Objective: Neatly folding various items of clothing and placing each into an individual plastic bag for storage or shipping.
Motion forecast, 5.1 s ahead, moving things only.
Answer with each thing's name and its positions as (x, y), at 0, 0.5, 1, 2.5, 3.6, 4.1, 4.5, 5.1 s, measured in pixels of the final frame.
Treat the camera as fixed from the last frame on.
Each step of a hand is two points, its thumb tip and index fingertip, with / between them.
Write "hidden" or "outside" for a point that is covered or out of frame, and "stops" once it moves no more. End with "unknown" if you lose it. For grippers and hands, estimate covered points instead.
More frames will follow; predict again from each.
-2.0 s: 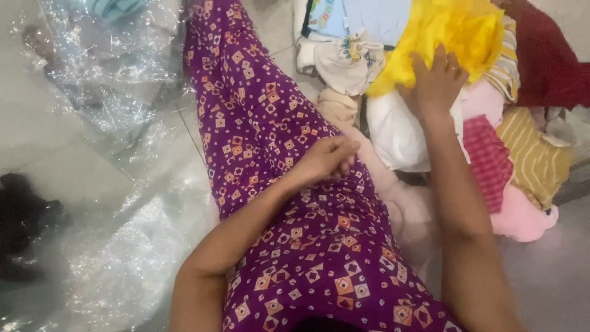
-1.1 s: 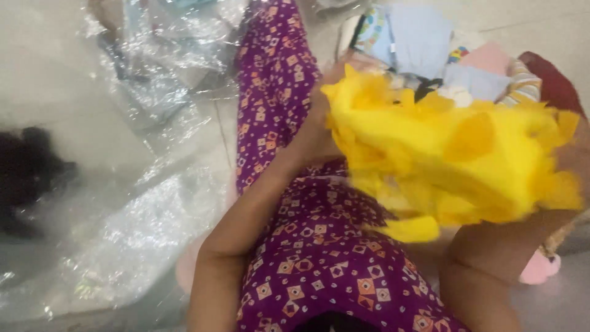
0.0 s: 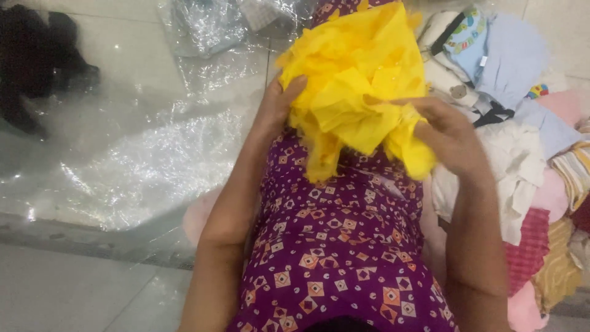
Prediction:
yellow frilly garment: (355, 88) (358, 90) (362, 93) (415, 114) (351, 103) (338, 64) (331, 54) (315, 73)
left hand: (302, 79)/(301, 69) (325, 104)/(296, 69) (335, 127)/(337, 114) (377, 95)/(361, 87) (335, 129)/(303, 109) (313, 94)/(316, 76) (334, 114)/(319, 76) (206, 154)/(186, 158)
right hand: (413, 128)/(403, 103) (361, 154)/(359, 130) (379, 172)/(378, 125) outside/(545, 17) (377, 93)/(407, 42) (365, 54)/(370, 15) (334, 90)/(344, 44) (319, 101)/(319, 79)

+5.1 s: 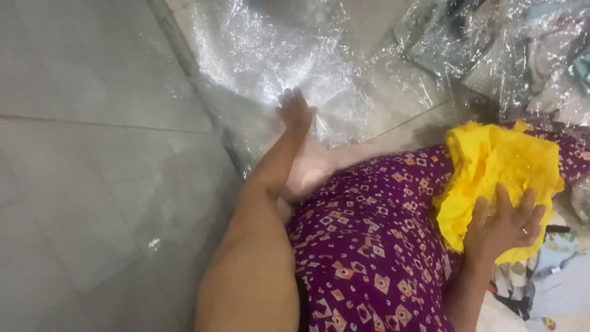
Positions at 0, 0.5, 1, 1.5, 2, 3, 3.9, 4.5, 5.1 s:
yellow frilly garment: (498, 180) (488, 179) (496, 192) (560, 235) (560, 235) (579, 229) outside (512, 267) (514, 254)
clear plastic bag: (290, 69) (288, 77) (333, 82) (531, 204) (530, 198) (522, 205) (534, 203) (542, 191) (563, 182)
left hand: (312, 108)/(297, 93) (301, 105)/(292, 103) (377, 115)/(370, 117) (453, 234)/(473, 245) (444, 202)/(449, 194) (516, 148)/(537, 146) (523, 169)/(544, 164) (561, 198)/(574, 186) (584, 232)/outside
right hand: (480, 199)/(499, 188) (470, 200)/(488, 187) (487, 213)/(515, 201) outside outside (571, 258)/(583, 229) outside (528, 297)/(534, 255) (531, 267)/(537, 247)

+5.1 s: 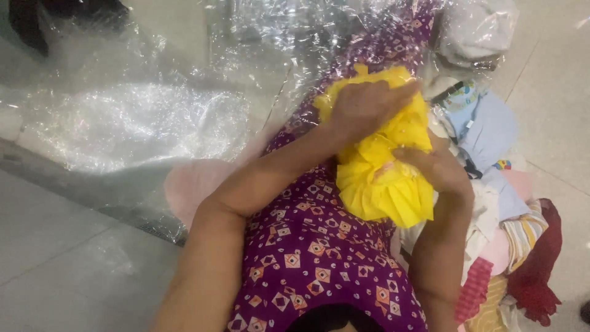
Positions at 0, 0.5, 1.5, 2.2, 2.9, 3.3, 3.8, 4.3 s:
yellow frilly garment: (383, 148) (380, 67) (400, 61) (390, 81) (392, 95) (388, 90) (387, 83) (383, 90)
clear plastic bag: (364, 69) (393, 72) (397, 82) (384, 110) (394, 97) (390, 92) (392, 84) (387, 91)
left hand: (404, 97)/(417, 79) (405, 166)/(406, 162) (335, 103)/(324, 115) (295, 107)/(301, 79) (325, 103)/(328, 126) (334, 101)/(319, 121) (381, 125)/(391, 99) (366, 111)/(357, 76)
right hand: (396, 150)/(401, 129) (405, 96)/(435, 74) (467, 103)/(461, 109) (441, 162)/(470, 136) (432, 154)/(427, 167) (438, 167)/(421, 165) (367, 127)/(371, 94) (392, 112)/(411, 86)

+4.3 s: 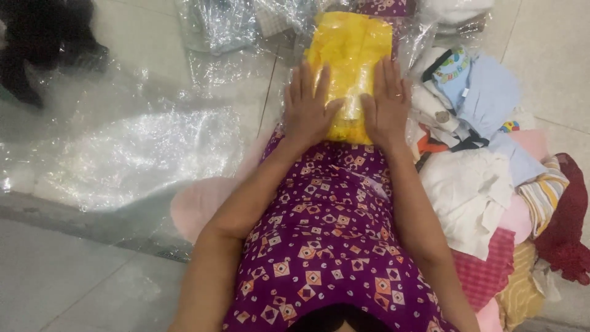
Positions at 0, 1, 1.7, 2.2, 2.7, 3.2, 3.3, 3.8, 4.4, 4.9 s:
yellow frilly garment: (348, 76) (376, 77) (350, 127) (385, 17) outside outside outside outside outside hidden
clear plastic bag: (352, 76) (378, 77) (360, 133) (397, 19) outside outside outside outside outside hidden
white garment: (466, 198) (466, 198) (466, 198) (466, 198) (466, 198) (466, 198) (466, 198) (472, 169) (434, 110) (376, 99)
left hand: (341, 100)/(324, 66) (295, 69)/(290, 67) (315, 100)/(303, 96) (321, 21)/(335, 29) (456, 278)/(486, 291) (472, 218)/(493, 233) (448, 194)/(458, 197) (455, 162)/(462, 159) (364, 113)/(369, 96) (398, 122)/(369, 72)
right hand: (366, 95)/(380, 64) (476, 84)/(474, 97) (406, 129)/(416, 112) (554, 71)/(553, 38) (432, 91)/(428, 79) (481, 112)/(499, 101) (489, 136)/(556, 134) (481, 174)/(506, 166) (466, 126)/(480, 109) (411, 102)/(414, 82)

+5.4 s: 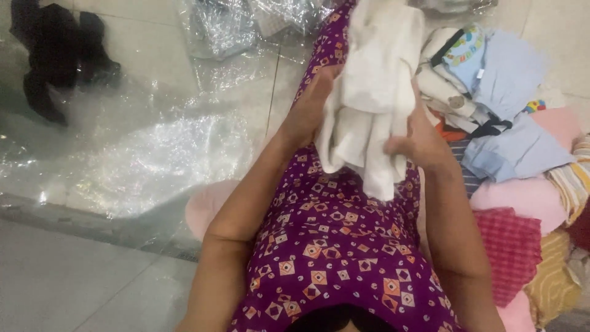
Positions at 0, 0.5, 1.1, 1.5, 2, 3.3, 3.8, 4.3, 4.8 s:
white garment: (371, 97) (353, 105) (349, 103) (351, 103) (359, 106) (353, 97) (367, 96) (362, 99) (383, 85)
left hand: (328, 75)/(350, 64) (346, 108)/(341, 89) (268, 104)/(254, 74) (334, 113)/(325, 84) (304, 104)/(285, 93) (277, 116)/(277, 101) (289, 97)/(288, 99) (286, 96)/(284, 100) (435, 112)/(410, 61)
right hand: (372, 151)/(407, 65) (356, 139)/(361, 99) (463, 117)/(481, 91) (372, 103)/(385, 74) (428, 113)/(437, 108) (442, 111)/(446, 101) (325, 116)/(337, 82) (429, 111)/(425, 109) (444, 110)/(418, 99)

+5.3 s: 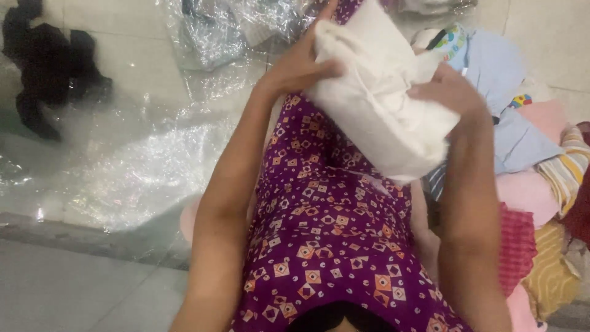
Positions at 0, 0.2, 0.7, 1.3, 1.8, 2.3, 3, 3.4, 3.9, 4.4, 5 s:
white garment: (380, 97) (366, 103) (349, 99) (353, 104) (333, 110) (327, 123) (337, 112) stops
clear plastic bag: hidden hidden hidden (161, 167) (158, 164) (114, 172) (266, 130) (280, 126) (295, 126) (345, 127) (278, 88)
left hand: (347, 72)/(332, 2) (327, 84)/(312, 70) (329, 85)/(323, 56) (191, 163)/(163, 155) (189, 172)/(188, 178) (144, 131)/(144, 136) (222, 98)/(183, 89) (215, 121)/(228, 121) (157, 191)/(149, 183) (238, 90)/(234, 82) (152, 37)/(161, 45)
right hand: (416, 95)/(414, 73) (404, 66)/(395, 31) (338, 85)/(342, 62) (401, 106)/(399, 89) (359, 124)/(351, 108) (356, 128)/(351, 104) (326, 125)/(322, 108) (338, 117)/(336, 102) (387, 105)/(381, 88) (425, 90)/(421, 71) (424, 82)/(411, 68)

